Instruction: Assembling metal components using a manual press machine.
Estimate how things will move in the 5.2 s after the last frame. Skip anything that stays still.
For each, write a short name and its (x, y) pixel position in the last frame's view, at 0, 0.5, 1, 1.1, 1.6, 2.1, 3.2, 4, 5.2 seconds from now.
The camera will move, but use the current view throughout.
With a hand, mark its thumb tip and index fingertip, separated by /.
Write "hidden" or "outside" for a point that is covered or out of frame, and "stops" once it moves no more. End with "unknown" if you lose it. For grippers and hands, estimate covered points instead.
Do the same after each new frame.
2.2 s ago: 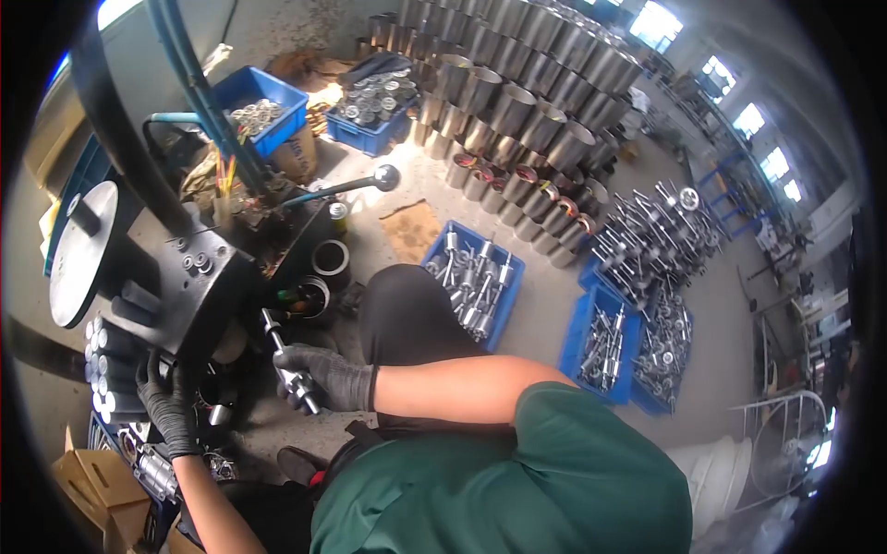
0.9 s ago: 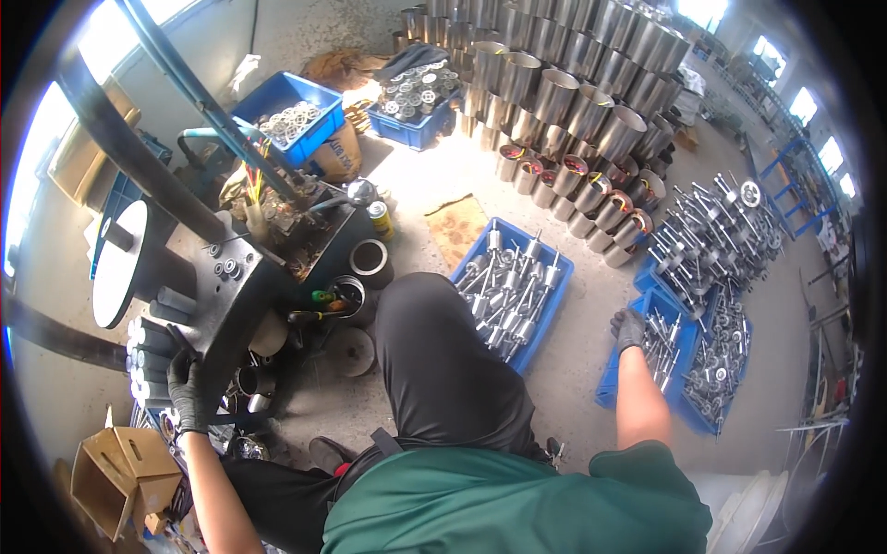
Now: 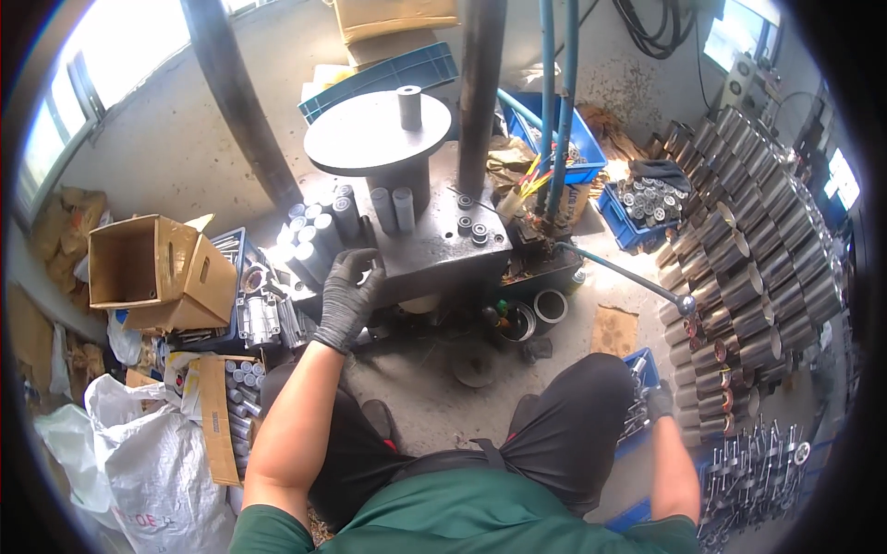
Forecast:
steel rotor shaft: hidden (530, 313) (407, 294) (417, 304) (430, 314) (439, 321) (429, 333) (425, 340) (426, 323)
small ball bearing: (478, 241) (478, 241) (483, 234) (488, 237) (500, 219) (464, 247) (483, 283) (481, 290) (404, 290)
left hand: (382, 274)/(377, 254) (484, 328)/(485, 327) (419, 294)/(422, 288) (429, 303)/(430, 295) (442, 312)/(441, 306) (453, 322)/(448, 307) (439, 343)/(437, 318) (436, 348)/(434, 325) (435, 312)/(435, 313)
right hand: (648, 386)/(655, 379) (564, 313)/(559, 292) (486, 241)/(490, 227) (486, 244)/(490, 231) (495, 227)/(497, 220) (475, 245)/(462, 243) (495, 294)/(481, 276) (491, 305)/(479, 285) (425, 258)/(411, 254)

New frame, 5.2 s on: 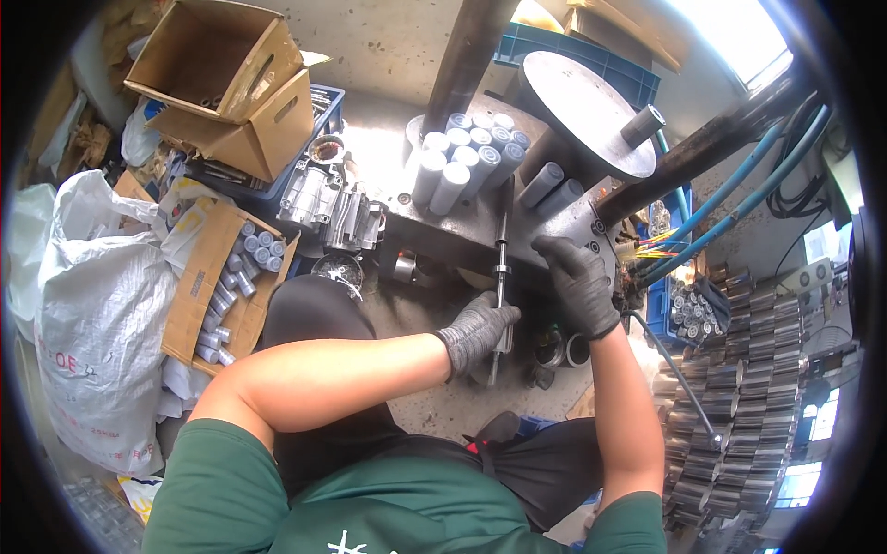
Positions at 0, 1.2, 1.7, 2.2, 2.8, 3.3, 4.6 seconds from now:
steel rotor shaft: (500, 312) (523, 321) (532, 273) (532, 282) (562, 283) (657, 61) (660, 72)
dark steel sleeve tube: (507, 202) (530, 224) (452, 156) (472, 159) (515, 134) outside (686, 12)
small ball bearing: (502, 269) (529, 273) (499, 223) (503, 229) (541, 223) (662, 12) (683, 39)
small ball bearing: (593, 248) (603, 270) (558, 326) (545, 320) (574, 320) (669, 105) hidden
left hand: (519, 310)/(511, 306) (535, 335)/(533, 311) (552, 291)/(533, 246) (546, 301)/(528, 252) (575, 307)/(558, 214) (677, 76)/(666, 46) (677, 87)/(660, 70)
right hand: (549, 257)/(538, 245) (593, 275)/(600, 273) (566, 330)/(558, 310) (551, 322)/(543, 302) (568, 313)/(509, 307) (479, 353)/(469, 333) (663, 427)/(664, 408)

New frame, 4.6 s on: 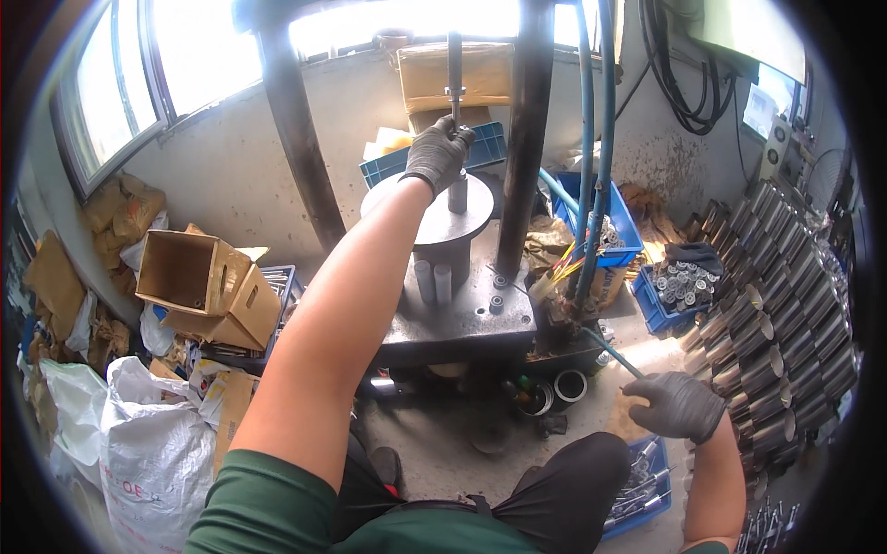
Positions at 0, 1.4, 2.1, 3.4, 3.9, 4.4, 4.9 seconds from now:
press lever with ball knob: (619, 357) (615, 368) (634, 307) (618, 372) stops
right hand: (632, 412)/(630, 395) (633, 431)/(627, 417) (681, 238)/(676, 214) (630, 434)/(629, 423) stops

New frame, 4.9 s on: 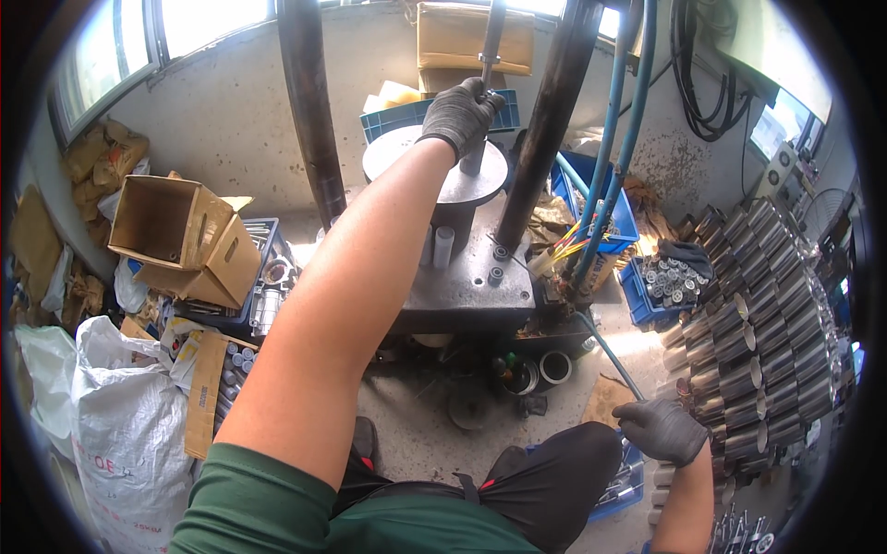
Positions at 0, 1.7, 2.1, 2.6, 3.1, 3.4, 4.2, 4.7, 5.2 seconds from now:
steel rotor shaft: (484, 98) (473, 233) (439, 374) (436, 340) (443, 394) (437, 361) (486, 416) (620, 485) outside
dark steel sleeve tube: (495, 28) (402, 104) (418, 291) (409, 268) (416, 306) (412, 283) (409, 276) stops
press lever with ball knob: (613, 359) (637, 292) (630, 345) (622, 345) (635, 351) stops
small ball bearing: (489, 58) (438, 167) (430, 327) (421, 296) (430, 349) (423, 315) (498, 373) (657, 450) hidden
small ball bearing: hidden hidden (443, 406) (443, 369) (448, 423) (441, 387) (483, 445) (596, 508) hidden
left hand: (500, 98)/(484, 95) (485, 205)/(477, 180) (442, 358)/(449, 352) (439, 316)/(438, 316) (455, 380)/(445, 379) (444, 343)/(438, 339) (419, 331)/(423, 313) (386, 289)/(386, 275) (394, 324)/(396, 310)
right hand: (628, 423)/(624, 411) (682, 220)/(685, 200) (679, 337)/(682, 312) (674, 357)/(689, 327) (504, 416)/(506, 396) (469, 426)/(474, 405) (494, 402)/(481, 410) (633, 487)/(615, 474) outside

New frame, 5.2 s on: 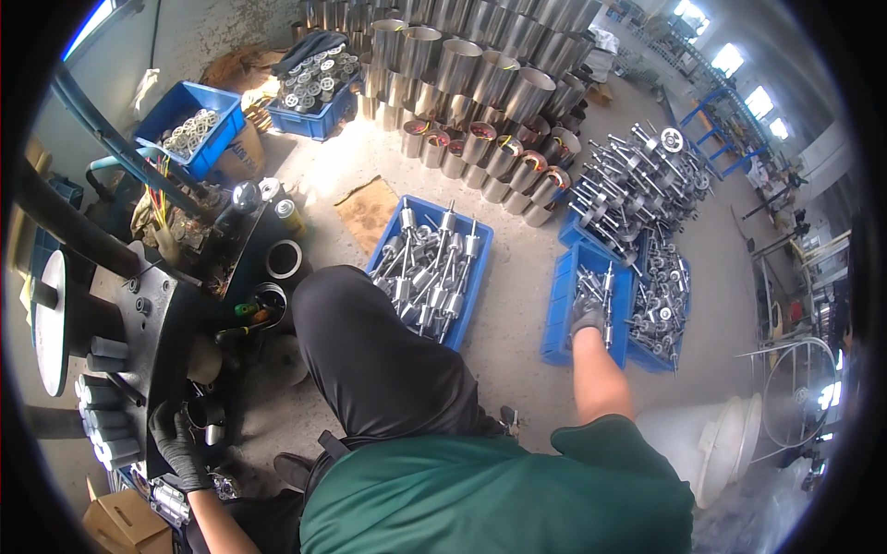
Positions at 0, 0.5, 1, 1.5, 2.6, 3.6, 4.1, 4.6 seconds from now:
steel rotor shaft: hidden hidden hidden hidden (188, 396) (203, 408) (204, 414) (204, 423)
small ball bearing: hidden hidden hidden (152, 305) (156, 281) (174, 337) (169, 350) (174, 358)
left hand: (176, 412)/(167, 403) (206, 418)/(197, 406) (229, 417)/(218, 401) (250, 397)/(239, 377) (187, 391)/(190, 383) (211, 407)/(192, 390) (213, 414)/(196, 398) (211, 422)/(199, 404)
right hand: (592, 299)/(586, 306) (467, 278)/(468, 271) (446, 296)/(435, 287) (331, 243)/(331, 239) (160, 289)/(157, 279) (184, 339)/(174, 331) (184, 351)/(170, 342) (193, 361)/(176, 353)

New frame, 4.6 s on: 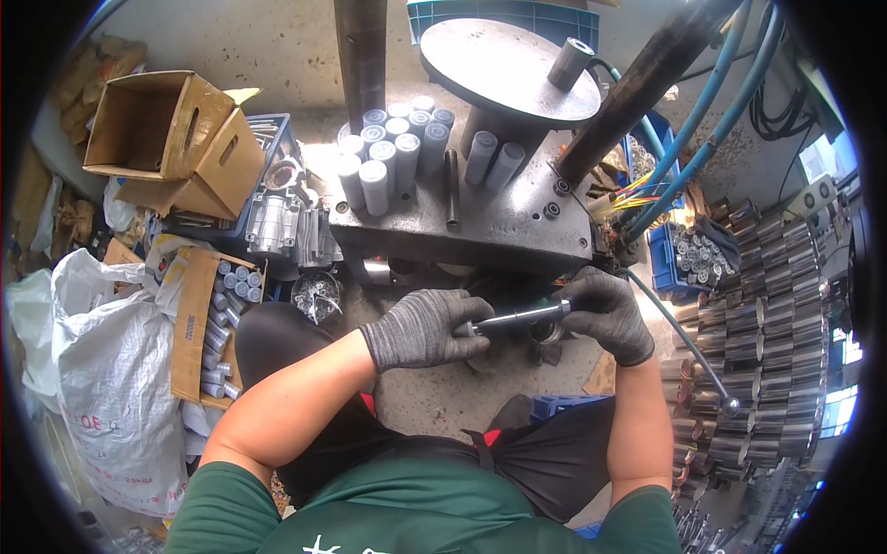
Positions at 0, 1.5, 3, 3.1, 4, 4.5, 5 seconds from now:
steel rotor shaft: (470, 328) (470, 321) (466, 331) (465, 331) (492, 321) (497, 330) (492, 335)
small ball bearing: (565, 307) (566, 292) (564, 312) (561, 313) (577, 260) (583, 266) (574, 270)
left hand: (484, 346)/(486, 315) (494, 341)/(493, 311) (481, 351)/(483, 320) (477, 351)/(479, 320) (515, 333)/(508, 310) (520, 342)/(517, 316) (516, 345)/(509, 320)
right hand: (563, 328)/(563, 302) (564, 309)/(566, 289) (559, 332)/(561, 304) (557, 332)/(557, 306) (595, 259)/(565, 236) (603, 264)/(571, 241) (596, 268)/(560, 248)

